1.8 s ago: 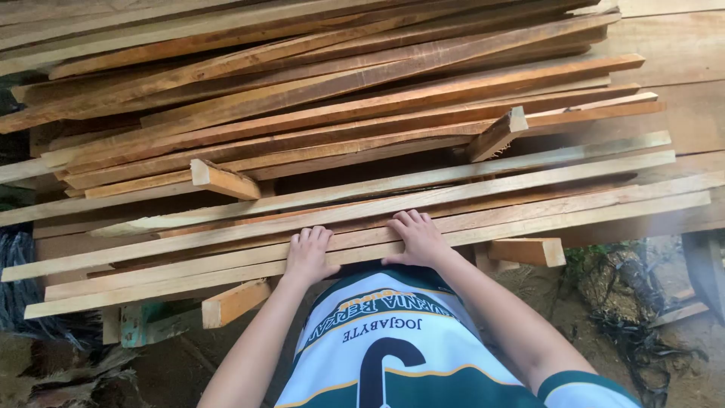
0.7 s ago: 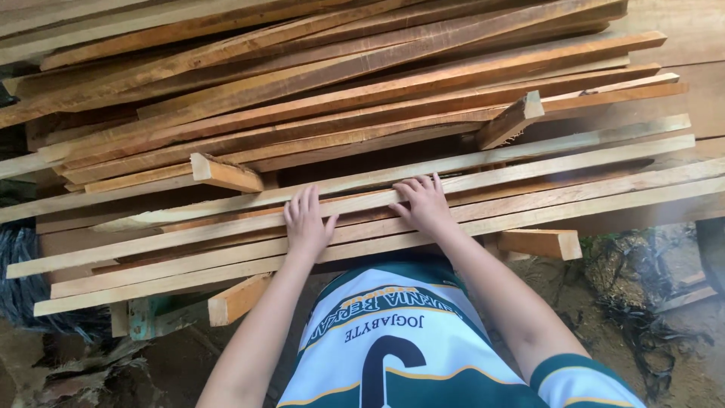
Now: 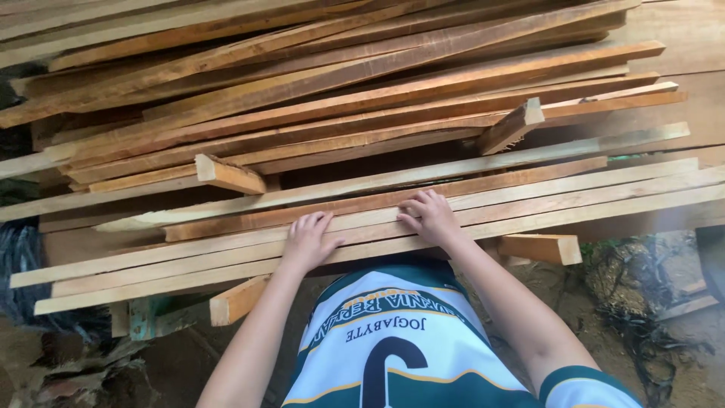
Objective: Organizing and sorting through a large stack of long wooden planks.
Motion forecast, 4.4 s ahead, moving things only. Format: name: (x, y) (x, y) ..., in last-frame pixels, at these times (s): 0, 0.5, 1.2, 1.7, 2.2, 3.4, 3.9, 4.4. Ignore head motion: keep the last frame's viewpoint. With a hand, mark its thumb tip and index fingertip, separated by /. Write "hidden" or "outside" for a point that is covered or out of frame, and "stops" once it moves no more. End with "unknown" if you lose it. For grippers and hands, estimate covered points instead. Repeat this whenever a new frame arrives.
light tan wooden plank: (360, 220) (364, 219) (371, 206) stops
left hand: (341, 241)/(331, 216) (355, 253)/(332, 218) (335, 198)/(323, 176) (330, 197)/(324, 187) (342, 207)/(328, 187) (316, 84)/(308, 69) (264, 16)/outside (247, 16)/outside
right hand: (399, 216)/(401, 205) (397, 216)/(400, 207) (404, 179)/(414, 159) (404, 186)/(410, 173) (382, 198)/(384, 182) (381, 79)/(385, 55) outside (393, 6)/outside

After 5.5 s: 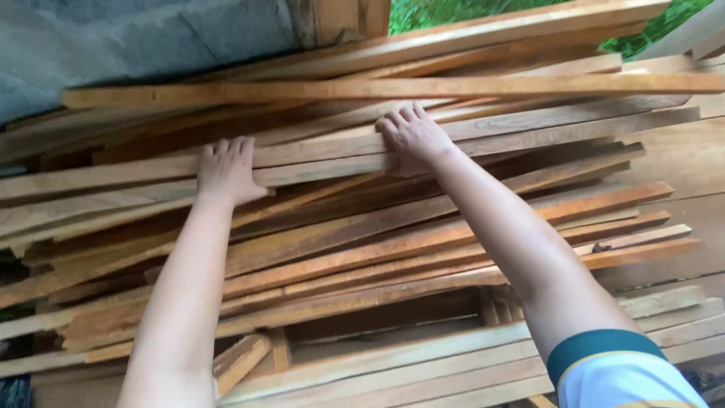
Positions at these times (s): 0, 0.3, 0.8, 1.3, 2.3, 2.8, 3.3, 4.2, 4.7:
orange-brown wooden plank: (391, 88) (391, 88) (391, 88) (391, 88) (420, 188) (357, 155) (366, 145) stops
pinkish grained wooden plank: (328, 148) (327, 151) (327, 169) (330, 190) (332, 230) (329, 241) (342, 254) (382, 398) outside
cream wooden plank: (328, 169) (328, 174) (322, 197) (325, 204) (327, 236) (325, 244) (327, 257) stops
left hand: (264, 191)/(250, 142) (270, 198)/(259, 161) (303, 212)/(269, 168) (300, 227)/(270, 188) (295, 254)/(287, 219) (301, 262)/(297, 230) (316, 272)/(295, 237) (337, 378)/(324, 348) (358, 404)/(347, 378)
right hand: (393, 174)/(384, 123) (395, 169)/(392, 130) (398, 184)/(395, 144) (393, 210)/(401, 163) (405, 210)/(423, 190) (407, 177)/(408, 151) (380, 254)/(376, 227) (444, 376)/(460, 339) (430, 395)/(438, 366)

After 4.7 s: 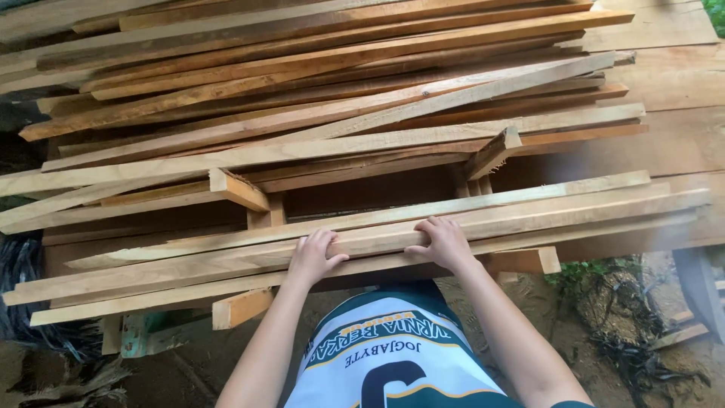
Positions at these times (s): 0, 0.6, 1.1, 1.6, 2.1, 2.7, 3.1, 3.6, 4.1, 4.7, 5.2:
left hand: (345, 258)/(336, 238) (344, 259)/(338, 241) (347, 261)/(341, 244) (345, 258)/(338, 244) (346, 263)/(342, 246) (359, 264)/(346, 230) (357, 276)/(347, 232) (356, 271)/(348, 231) stops
right hand: (408, 251)/(417, 230) (413, 249)/(416, 231) (408, 252)/(408, 232) (409, 250)/(408, 229) (399, 257)/(397, 239) (397, 257)/(396, 238) (397, 254)/(393, 236) (376, 254)/(378, 233) (386, 256)/(384, 237) (385, 253)/(382, 235) (378, 250)/(381, 232)

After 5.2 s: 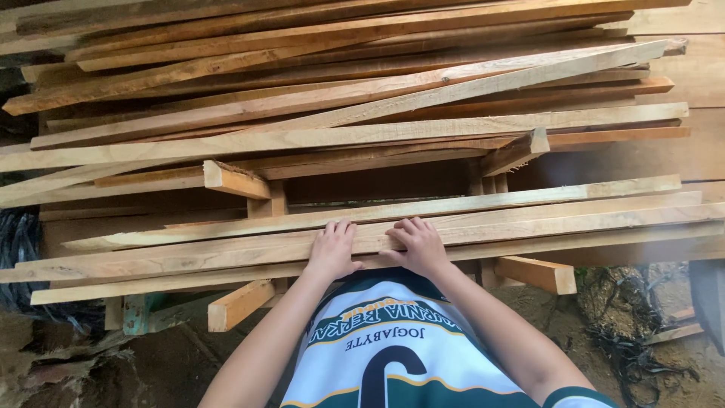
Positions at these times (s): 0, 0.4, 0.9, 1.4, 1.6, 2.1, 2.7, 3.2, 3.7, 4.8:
pale plank with tapered end: (379, 212) (378, 211) (373, 214) (366, 236) (366, 232) (371, 265) (378, 261) (383, 261) stops
left hand: (360, 267)/(352, 227) (345, 229)/(335, 208) (338, 227)/(334, 213) (330, 253)/(334, 237) (332, 244)/(335, 229) (342, 285)/(340, 263) (341, 276)/(343, 256) (343, 277)/(342, 258) (346, 281)/(346, 257) (353, 272)/(352, 255)
right hand: (383, 251)/(388, 233) (393, 218)/(404, 201) (404, 219)/(409, 201) (418, 248)/(416, 228) (414, 244)/(416, 224) (408, 273)/(409, 254) (404, 269)/(405, 248) (403, 270)/(404, 250) (404, 272)/(406, 252) (394, 270)/(403, 251)

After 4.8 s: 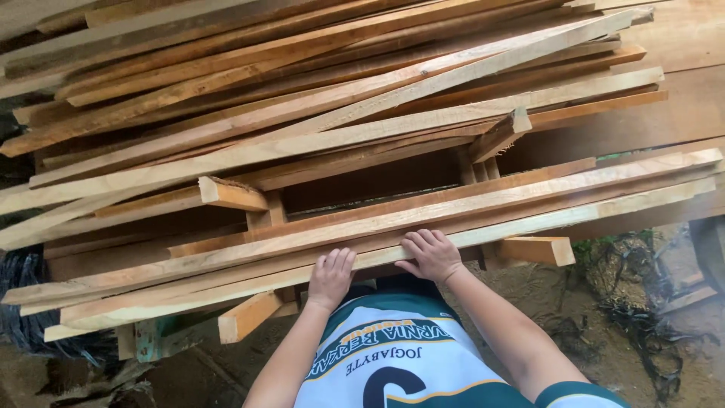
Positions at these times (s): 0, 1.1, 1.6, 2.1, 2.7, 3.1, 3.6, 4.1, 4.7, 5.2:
pinkish grained wooden plank: (368, 226) (375, 228) (376, 242) (373, 241) (371, 238) (373, 236) (373, 239) stops
left hand: (356, 268)/(354, 251) (366, 271)/(351, 244) (370, 257)/(345, 231) (384, 248)/(362, 225) (379, 260)/(362, 223) (378, 260)/(360, 221) (370, 269)/(359, 215) (375, 272)/(365, 235) stops
right hand: (396, 260)/(403, 240) (401, 236)/(410, 217) (399, 248)/(410, 232) (394, 251)/(406, 232) (396, 250)/(403, 229) (387, 239)/(394, 224) (385, 238)/(390, 228) (385, 220)/(395, 216) stops

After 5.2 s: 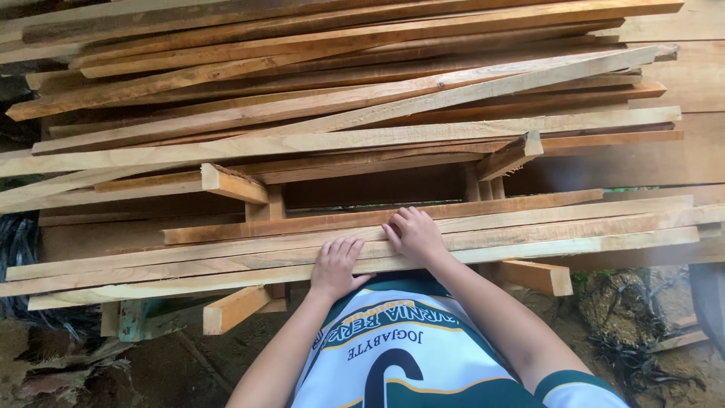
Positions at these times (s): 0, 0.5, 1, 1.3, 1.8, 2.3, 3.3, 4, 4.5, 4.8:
cream wooden plank: (338, 141) (338, 141) (338, 141) (338, 141) (338, 141) (338, 141) (335, 141) (363, 183) (364, 229) (364, 237)
left hand: (370, 277)/(363, 241) (374, 274)/(362, 242) (377, 270)/(365, 244) (364, 265)/(355, 240) (361, 260)/(350, 245) (356, 276)/(349, 242) (292, 154)/(291, 131) (332, 204)/(323, 181) (345, 242)/(342, 231) (348, 254)/(342, 235)
right hand: (387, 228)/(393, 227) (377, 260)/(383, 241) (376, 258)/(381, 241) (374, 260)/(379, 243) (374, 259)/(379, 241) (370, 224)/(390, 211) (389, 150)/(390, 124) (394, 184)/(420, 180) (393, 230)/(407, 222) (396, 244)/(402, 228)

